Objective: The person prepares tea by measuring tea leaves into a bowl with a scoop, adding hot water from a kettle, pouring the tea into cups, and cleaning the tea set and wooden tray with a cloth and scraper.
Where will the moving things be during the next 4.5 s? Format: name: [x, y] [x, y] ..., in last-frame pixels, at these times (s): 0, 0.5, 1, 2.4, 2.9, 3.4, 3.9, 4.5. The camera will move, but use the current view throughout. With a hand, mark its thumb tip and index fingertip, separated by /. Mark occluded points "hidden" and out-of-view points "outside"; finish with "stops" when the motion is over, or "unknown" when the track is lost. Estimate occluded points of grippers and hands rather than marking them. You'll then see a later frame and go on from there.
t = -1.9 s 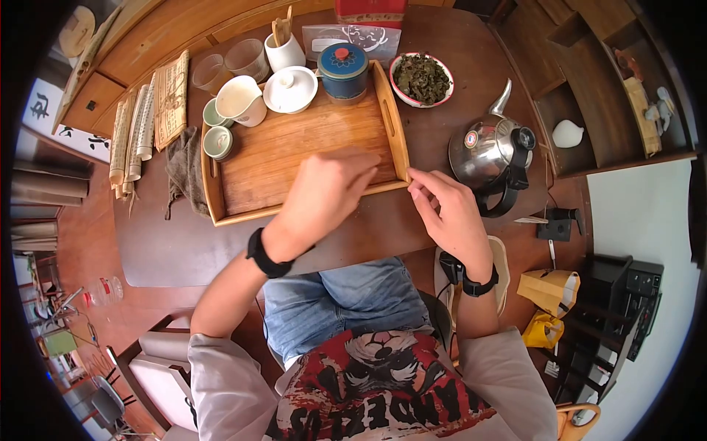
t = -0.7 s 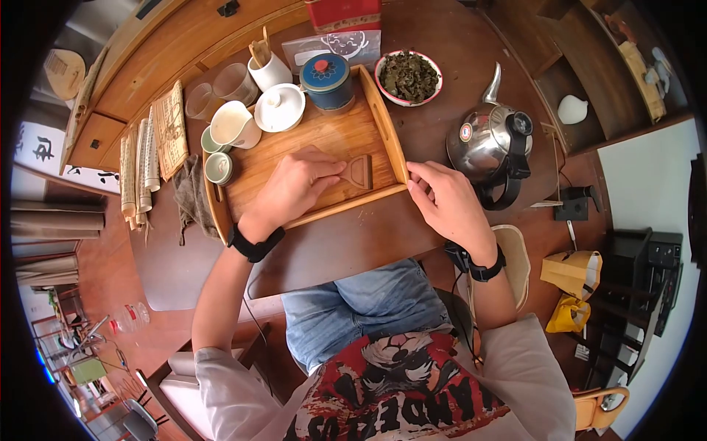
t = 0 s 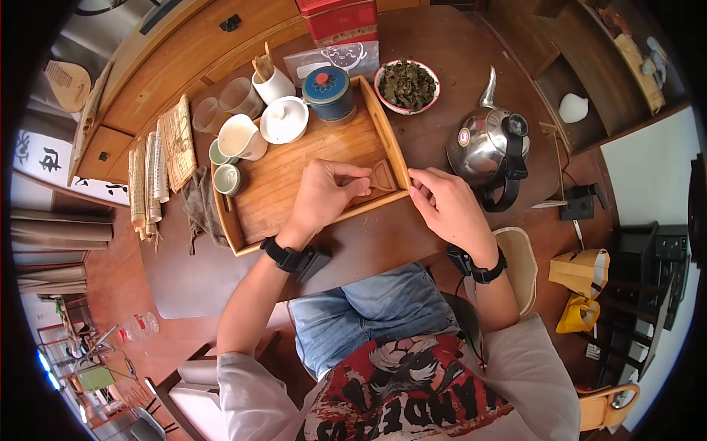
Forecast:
small wooden scraper: [377, 178] [396, 134] [404, 55] hidden [389, 186] [299, 201] [328, 200] [374, 176]
left hand: [366, 184]/[366, 175] [380, 139]/[382, 129] [388, 62]/[392, 49] [361, 148]/[361, 144] [373, 191]/[379, 180] [288, 199]/[289, 191] [319, 212]/[316, 198] [367, 186]/[368, 172]
right hand: [413, 190]/[410, 177] [434, 201]/[430, 183] [439, 204]/[435, 185] [427, 209]/[422, 190] [423, 213]/[417, 194] [426, 206]/[417, 185] [418, 182]/[412, 171] [416, 184]/[410, 175]

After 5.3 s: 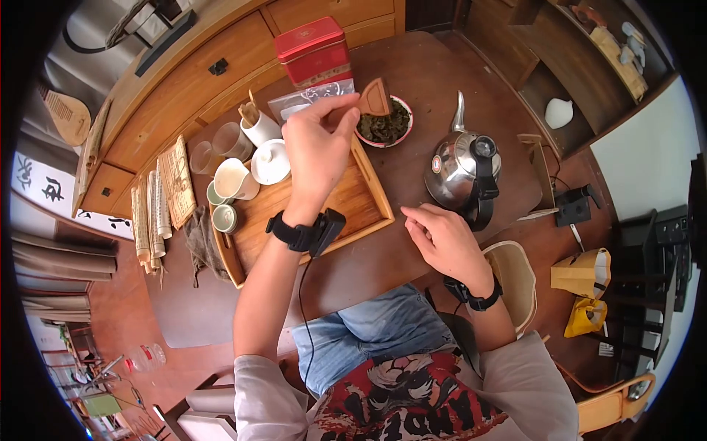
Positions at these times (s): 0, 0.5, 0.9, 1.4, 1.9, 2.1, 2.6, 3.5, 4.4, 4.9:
small wooden scraper: [369, 101] [382, 86] [352, 143] [362, 174] [370, 202] [373, 212] [335, 228] [296, 243] [360, 209] [364, 207]
left hand: [352, 113]/[352, 99] [364, 97]/[368, 82] [346, 150]/[344, 136] [345, 168]/[339, 165] [340, 190]/[350, 180] [357, 222]/[365, 210] [325, 236]/[333, 221] [287, 256]/[288, 244] [350, 225]/[355, 213] [355, 211]/[359, 204]
right hand: [410, 225]/[406, 212] [413, 228]/[409, 215] [412, 228]/[406, 213] [404, 227]/[397, 213] [406, 224]/[398, 208] [403, 225]/[396, 210] [400, 224]/[394, 211] [397, 217]/[390, 203] [394, 218]/[391, 207] [401, 225]/[397, 211]

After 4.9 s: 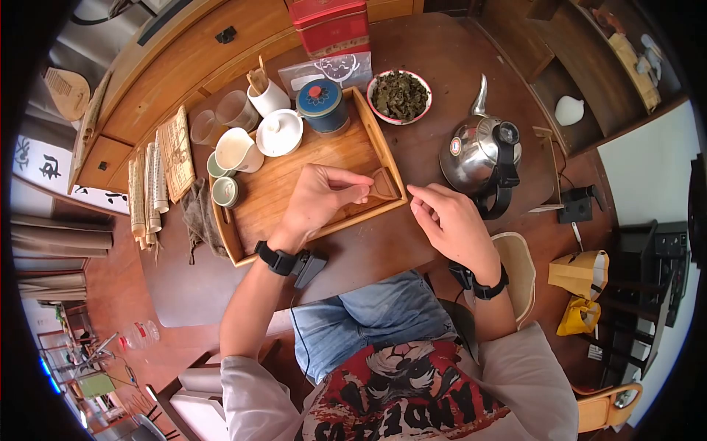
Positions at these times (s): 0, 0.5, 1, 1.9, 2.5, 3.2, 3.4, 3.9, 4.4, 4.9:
small wooden scraper: [377, 185] [396, 76] [411, 70] [360, 135] hidden hidden hidden [367, 201] [293, 226] [316, 214]
left hand: [367, 189]/[371, 182] [386, 90]/[387, 81] [392, 76]/[401, 68] [361, 133]/[350, 126] [349, 150]/[352, 148] [376, 214]/[376, 204] [365, 193]/[368, 181] [358, 214]/[362, 203] [275, 240]/[279, 224] [299, 231]/[300, 214]
right hand: [416, 207]/[412, 192] [429, 215]/[427, 200] unknown

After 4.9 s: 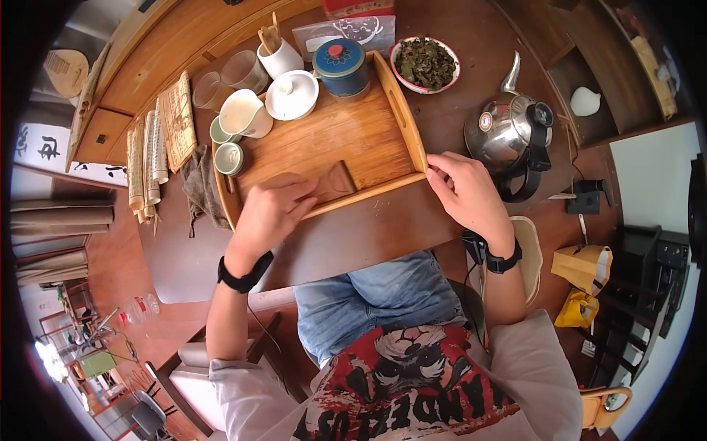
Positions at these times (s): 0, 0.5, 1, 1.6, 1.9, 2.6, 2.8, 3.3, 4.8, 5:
small wooden scraper: [329, 184] [385, 161] [392, 158] [419, 58] [439, 21] [409, 60] [391, 99] hidden [395, 155] [397, 162]
left hand: [310, 203]/[312, 184] [367, 180]/[370, 162] [382, 164]/[383, 153] [404, 69]/[403, 55] [417, 31]/[424, 15] [401, 62]/[401, 50] [380, 100]/[377, 90] [375, 120]/[371, 118] [378, 166]/[386, 153] [381, 172]/[389, 160]
right hand: [430, 173]/[427, 164] [430, 171]/[427, 161] [434, 176]/[429, 161] [448, 194]/[445, 177] [450, 193]/[447, 176] [449, 195]/[443, 176] [447, 195]/[441, 176] [440, 192]/[433, 174] [433, 180]/[429, 169] [433, 180]/[429, 168]

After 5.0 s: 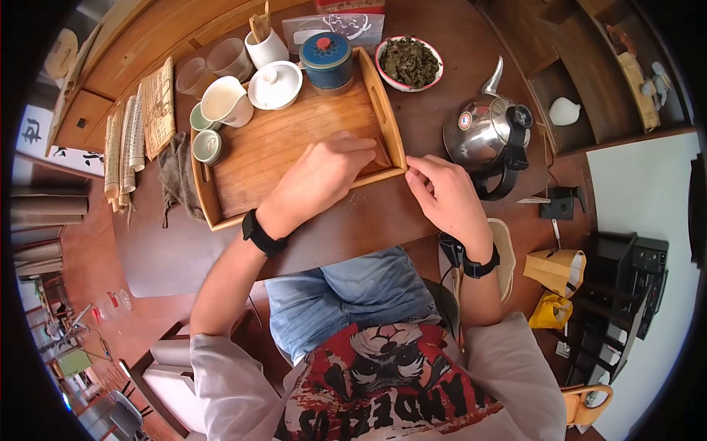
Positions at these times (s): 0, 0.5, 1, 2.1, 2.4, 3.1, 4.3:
small wooden scraper: [376, 155] [361, 155] [300, 162] [372, 152] [378, 150] [414, 82] [164, 187]
left hand: [360, 165]/[368, 153] [342, 167]/[352, 157] [281, 176]/[288, 162] [362, 160]/[362, 153] [366, 157]/[367, 148] [399, 92]/[395, 78] [164, 206]/[159, 191]

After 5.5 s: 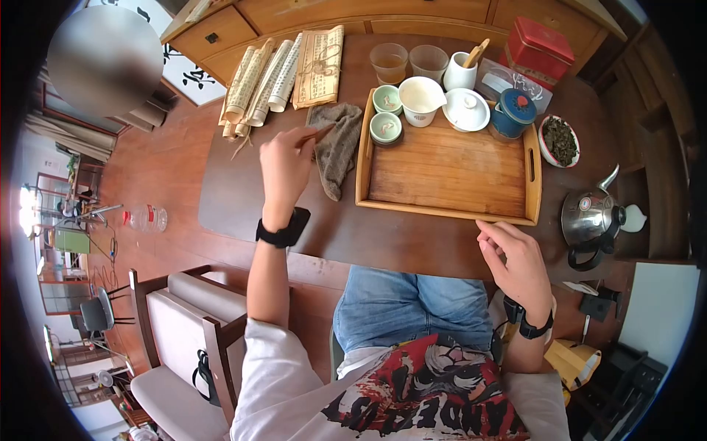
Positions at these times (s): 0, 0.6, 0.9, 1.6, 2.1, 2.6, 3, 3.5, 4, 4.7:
small wooden scraper: [321, 131] [429, 165] [449, 182] [445, 184] [444, 182] [466, 34] [466, 47] hidden hidden hidden
gray-brown cloth: [337, 141] [337, 141] [337, 141] [337, 141] [337, 141] [337, 141] [337, 141] [337, 141] [335, 187] [318, 231]
left hand: [308, 145]/[316, 129] [410, 176]/[410, 157] [432, 189]/[433, 171] [430, 191]/[431, 175] [432, 194]/[431, 174] [407, 189]/[409, 168] [391, 185]/[393, 167] [322, 148]/[312, 128] [339, 181]/[350, 164] [310, 230]/[306, 210]
right hand: [484, 243]/[480, 222] [465, 191]/[471, 176] [470, 169]/[476, 172] [482, 160]/[488, 177] [456, 178]/[463, 170] [474, 24]/[468, 13] [472, 41]/[462, 35] [458, 106]/[480, 107] [482, 196]/[499, 199] [538, 217]/[549, 223]

